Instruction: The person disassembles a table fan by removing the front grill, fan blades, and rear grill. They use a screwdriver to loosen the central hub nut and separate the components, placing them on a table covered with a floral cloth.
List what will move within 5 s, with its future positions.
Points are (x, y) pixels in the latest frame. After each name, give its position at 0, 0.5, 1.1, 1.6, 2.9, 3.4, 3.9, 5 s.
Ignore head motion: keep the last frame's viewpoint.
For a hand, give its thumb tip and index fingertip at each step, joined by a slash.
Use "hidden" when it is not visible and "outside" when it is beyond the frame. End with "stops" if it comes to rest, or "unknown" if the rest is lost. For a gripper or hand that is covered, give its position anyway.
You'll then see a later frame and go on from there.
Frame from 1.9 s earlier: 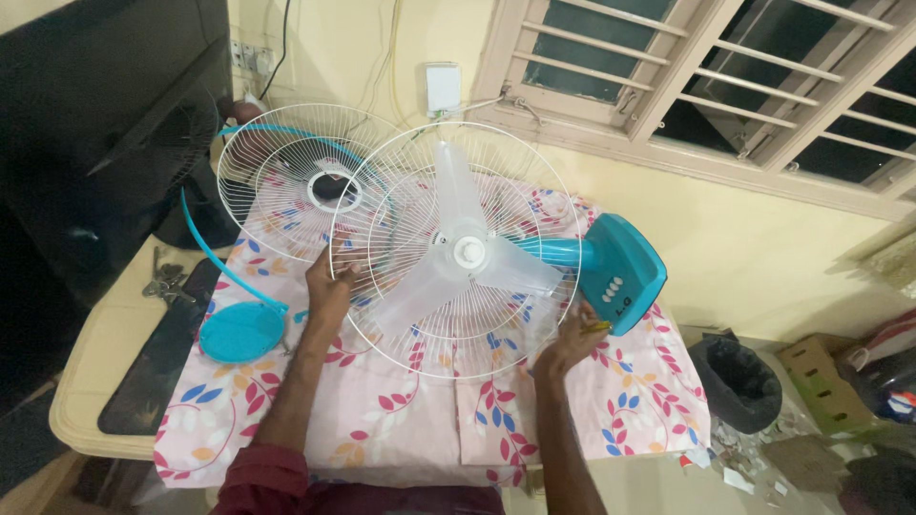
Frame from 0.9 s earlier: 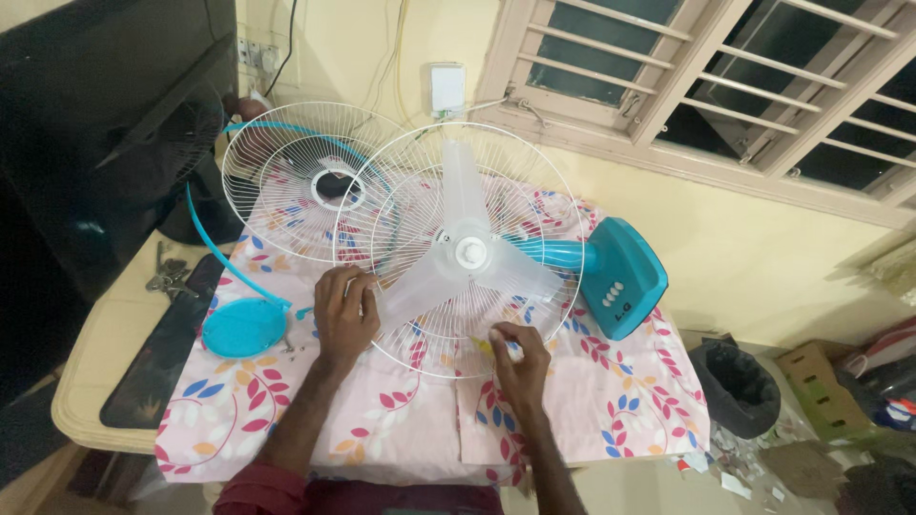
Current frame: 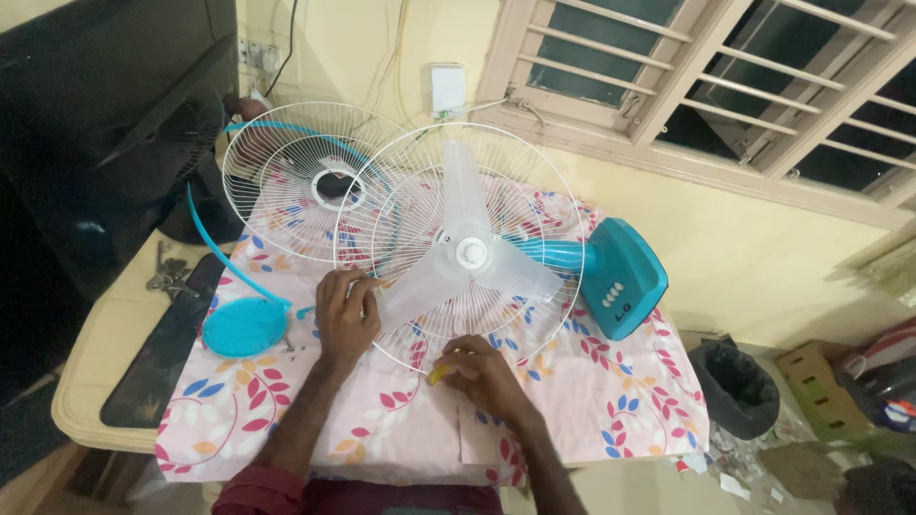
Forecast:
yellow-handled screwdriver: (442, 372) (429, 354) (443, 364) stops
left hand: (367, 290)/(375, 281) (367, 292)/(375, 281) (452, 303)/(426, 254) (438, 312)/(419, 264) (396, 277)/(370, 230) (397, 282)/(368, 256) (441, 342)/(428, 339) (401, 299)/(383, 285)
right hand: (442, 383)/(435, 364) (443, 342)/(442, 332) (465, 267)/(482, 247) (459, 255)/(470, 243) (460, 260)/(480, 247) (462, 246)/(486, 255) (464, 235)/(482, 264) (460, 245)/(481, 256)

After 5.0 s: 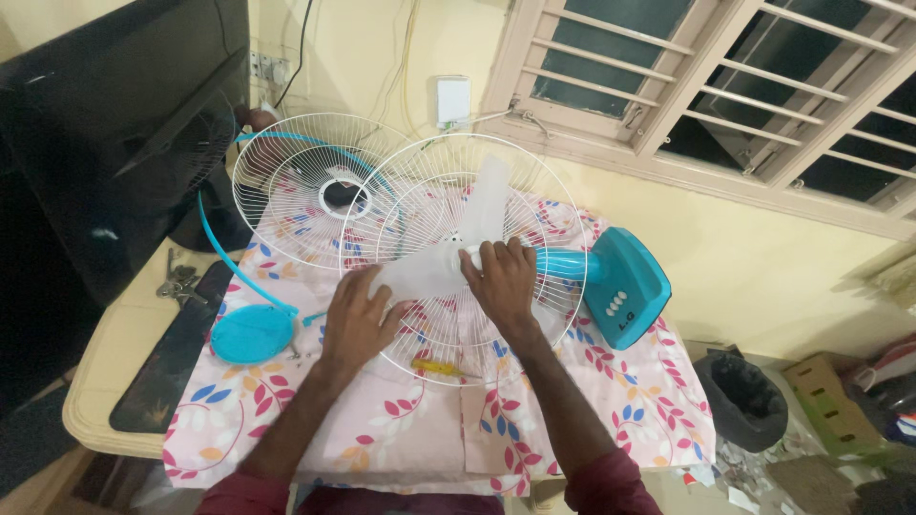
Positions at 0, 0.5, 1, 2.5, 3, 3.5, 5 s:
left hand: (405, 305)/(387, 292) (452, 358)/(443, 350) (443, 328)/(436, 289) (460, 315)/(461, 270) stops
right hand: (463, 252)/(484, 262) (459, 248)/(485, 269) (464, 283)/(489, 249) (471, 291)/(493, 250) stops

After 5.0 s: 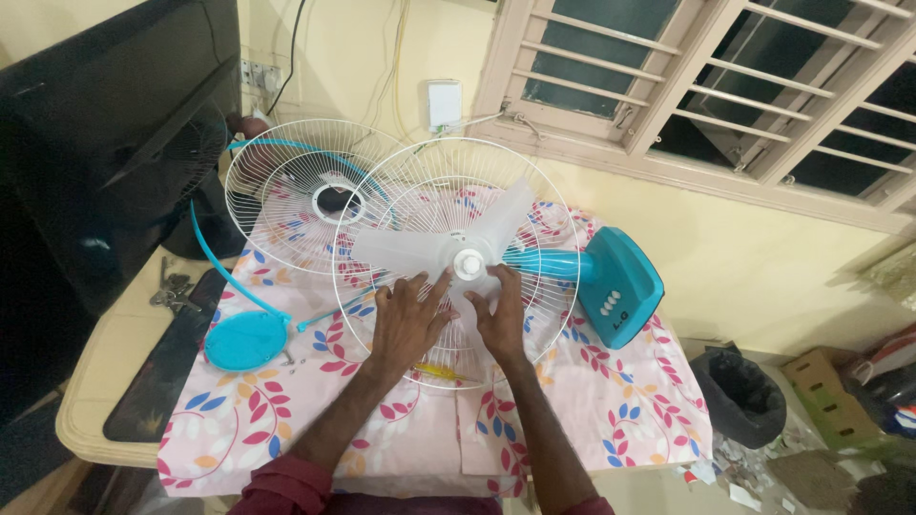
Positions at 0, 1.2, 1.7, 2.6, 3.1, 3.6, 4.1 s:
white blade cap nut: (468, 263) (468, 263) (468, 264) (463, 276) (461, 285) (448, 297) (330, 296)
left hand: (456, 315)/(449, 272) (455, 316)/(449, 275) (455, 315)/(449, 272) (456, 317)/(445, 272) (453, 317)/(452, 279) (450, 318)/(448, 284) (340, 304)/(330, 281)
right hand: (467, 294)/(489, 265) (468, 292)/(486, 265) (469, 294)/(491, 264) (467, 294)/(486, 271) (461, 304)/(472, 267) (455, 311)/(457, 285) (472, 305)/(463, 297)

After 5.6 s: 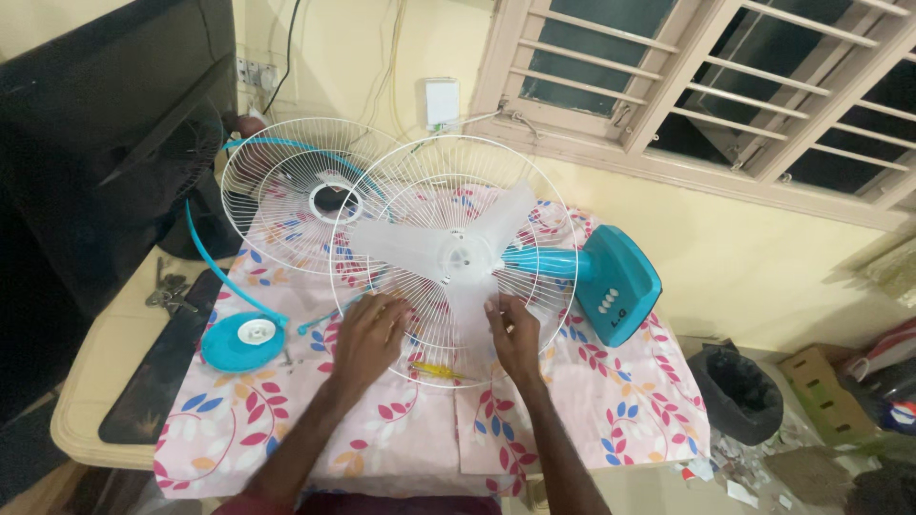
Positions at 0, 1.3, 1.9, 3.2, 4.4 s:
translucent three-blade fan propeller: (464, 259) (465, 262) (472, 271) (279, 144) (322, 214)
left hand: (404, 314)/(406, 305) (421, 288)/(424, 294) (423, 292)/(428, 284) (244, 222)/(257, 200) (283, 252)/(319, 268)
right hand: (489, 305)/(492, 301) (505, 302)/(501, 297) (510, 308)/(507, 306) (481, 317)/(480, 310) (481, 317)/(480, 311)

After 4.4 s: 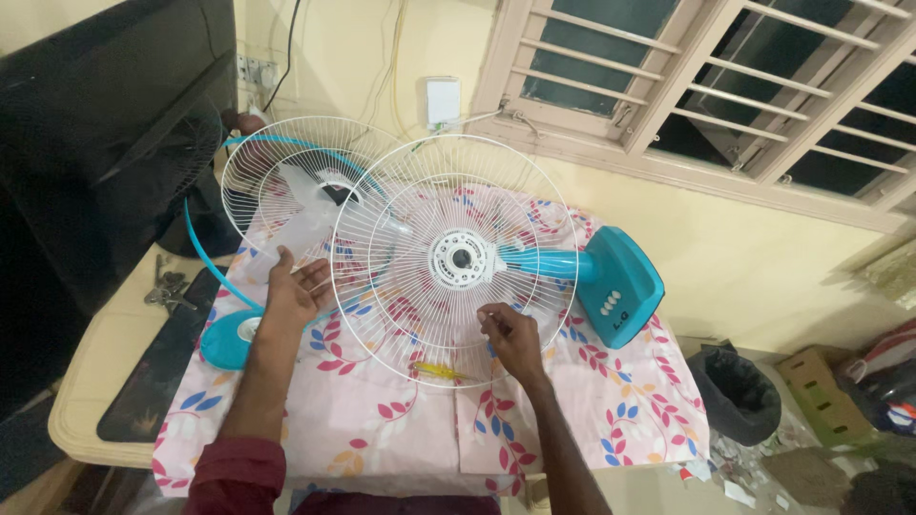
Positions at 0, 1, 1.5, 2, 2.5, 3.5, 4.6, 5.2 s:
left hand: (283, 249)/(320, 266) (448, 280)/(453, 239) (449, 281)/(448, 245) (450, 296)/(434, 241) (453, 293)/(432, 246) (453, 292)/(430, 248) (346, 265)/(349, 266) (352, 268)/(355, 267)
right hand: (482, 316)/(481, 311) (451, 277)/(471, 242) (461, 278)/(468, 243) (457, 281)/(452, 238) (448, 272)/(459, 238) (451, 269)/(462, 222) (445, 257)/(466, 238) (447, 252)/(475, 242)

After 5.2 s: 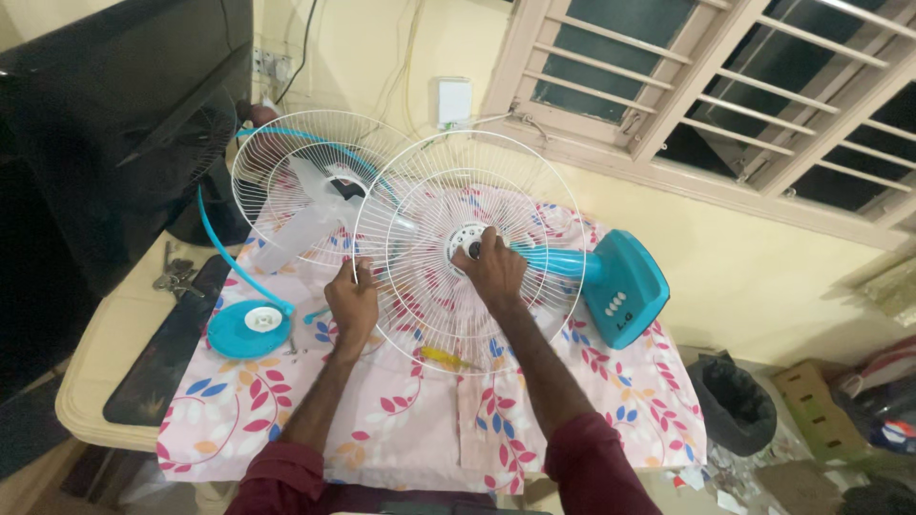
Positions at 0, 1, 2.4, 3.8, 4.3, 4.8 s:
left hand: (365, 263)/(367, 263) (363, 267)/(366, 265) (352, 267)/(323, 250) (468, 273)/(463, 240) (463, 277)/(461, 251) (454, 276)/(451, 236)
right hand: (457, 251)/(485, 242) (463, 267)/(456, 240) (480, 268)/(477, 225) (469, 270)/(493, 240) (477, 271)/(487, 238) (465, 272)/(491, 238)

